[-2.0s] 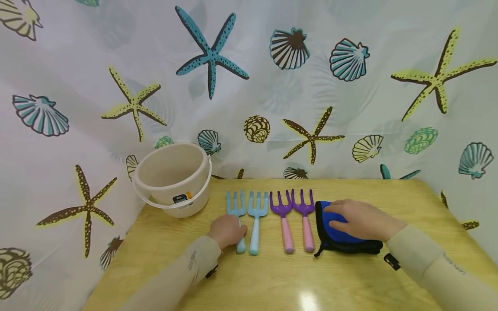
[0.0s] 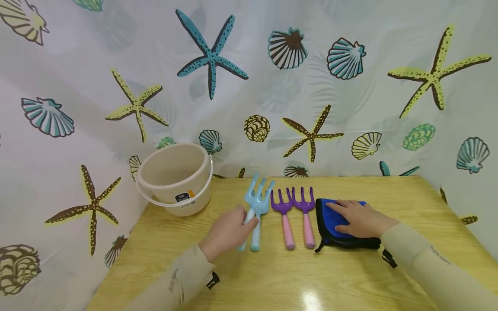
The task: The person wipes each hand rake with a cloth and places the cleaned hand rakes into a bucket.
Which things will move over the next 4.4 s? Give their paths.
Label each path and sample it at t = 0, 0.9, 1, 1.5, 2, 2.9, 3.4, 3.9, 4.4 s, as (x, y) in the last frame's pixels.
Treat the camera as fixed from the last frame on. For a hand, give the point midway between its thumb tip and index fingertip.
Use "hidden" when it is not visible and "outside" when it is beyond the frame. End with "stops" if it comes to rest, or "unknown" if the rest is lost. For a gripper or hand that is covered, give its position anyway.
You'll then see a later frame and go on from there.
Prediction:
light blue hand rake: (251, 212) (258, 216) (258, 217) (261, 217) (261, 218) (276, 223) (280, 227) (274, 224) (275, 224)
blue cloth with black trim: (347, 225) (349, 224) (349, 224) (352, 224) (352, 224) (320, 218) (301, 209) (292, 208) (292, 205)
left hand: (254, 219) (260, 223) (260, 224) (264, 224) (264, 225) (278, 229) (284, 229) (280, 225) (282, 224)
right hand: (326, 212) (329, 211) (331, 211) (338, 204) (341, 207) (315, 201) (300, 194) (288, 220) (287, 215)

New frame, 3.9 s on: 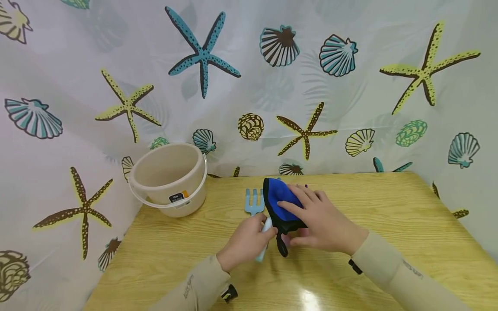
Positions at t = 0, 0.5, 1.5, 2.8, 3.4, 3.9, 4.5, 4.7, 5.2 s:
blue cloth with black trim: (286, 206) (287, 203) (289, 200) (287, 207) (286, 209) (289, 213) (283, 207) (277, 203) (281, 214)
left hand: (275, 224) (277, 222) (281, 222) (276, 226) (278, 230) (272, 226) (272, 228) (275, 234) (273, 231)
right hand: (283, 218) (281, 214) (279, 207) (287, 200) (280, 202) (284, 205) (281, 201) (275, 199) (278, 212)

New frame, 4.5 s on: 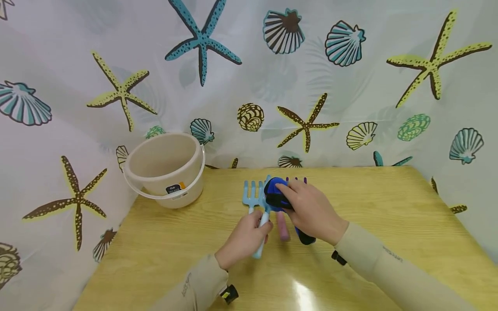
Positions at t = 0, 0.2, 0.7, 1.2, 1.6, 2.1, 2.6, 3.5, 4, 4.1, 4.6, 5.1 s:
light blue hand rake: (266, 215) (273, 223) (266, 224) (267, 226) (264, 218) (267, 218) (265, 220) (269, 221) (268, 222) (267, 226) (270, 224) (266, 219)
blue cloth with black trim: (283, 201) (277, 197) (280, 208) (280, 211) (282, 208) (288, 201) (279, 205) (283, 196) (283, 193) (278, 199) (283, 196) (291, 192)
right hand: (281, 195) (275, 193) (277, 206) (276, 211) (279, 208) (286, 199) (276, 206) (283, 194) (282, 192) (278, 196) (283, 194) (290, 191)

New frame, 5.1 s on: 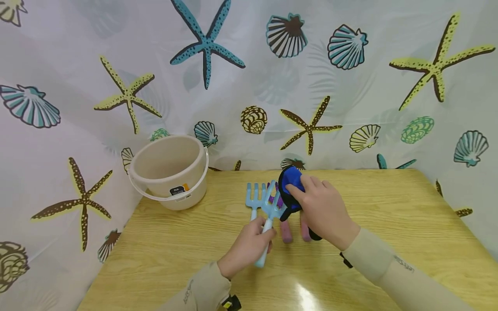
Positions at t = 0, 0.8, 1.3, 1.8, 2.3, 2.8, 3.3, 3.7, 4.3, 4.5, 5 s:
light blue hand rake: (269, 221) (267, 221) (268, 221) (268, 222) (271, 224) (271, 231) (272, 230) (271, 226) (271, 223) stops
blue cloth with black trim: (294, 194) (288, 213) (298, 206) (291, 216) (296, 211) (281, 215) (285, 205) (285, 214) (296, 212) (299, 207) (304, 196)
right hand: (293, 193) (289, 212) (294, 209) (292, 217) (294, 213) (279, 219) (284, 205) (283, 212) (293, 213) (296, 209) (303, 194)

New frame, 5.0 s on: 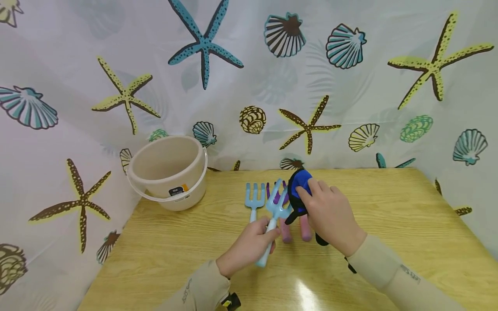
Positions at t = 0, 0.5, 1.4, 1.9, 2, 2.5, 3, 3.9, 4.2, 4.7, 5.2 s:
blue cloth with black trim: (303, 196) (292, 202) (291, 196) (289, 196) (289, 194) (284, 203) (290, 216) (301, 212) (306, 208) (299, 200) (296, 211)
right hand: (302, 194) (292, 202) (290, 193) (291, 193) (291, 192) (284, 203) (291, 214) (296, 216) (303, 209) (299, 201) (294, 215)

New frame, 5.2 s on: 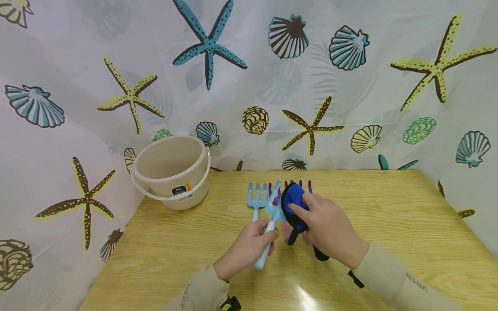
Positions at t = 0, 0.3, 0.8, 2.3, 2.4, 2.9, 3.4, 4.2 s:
blue cloth with black trim: (298, 211) (303, 206) (312, 195) (292, 211) (290, 215) (295, 205) (295, 212) (295, 196)
left hand: (279, 230) (279, 230) (276, 231) (278, 231) (278, 232) (280, 236) (279, 235) (280, 241)
right hand: (296, 215) (301, 209) (312, 197) (294, 210) (291, 214) (295, 206) (294, 211) (296, 195)

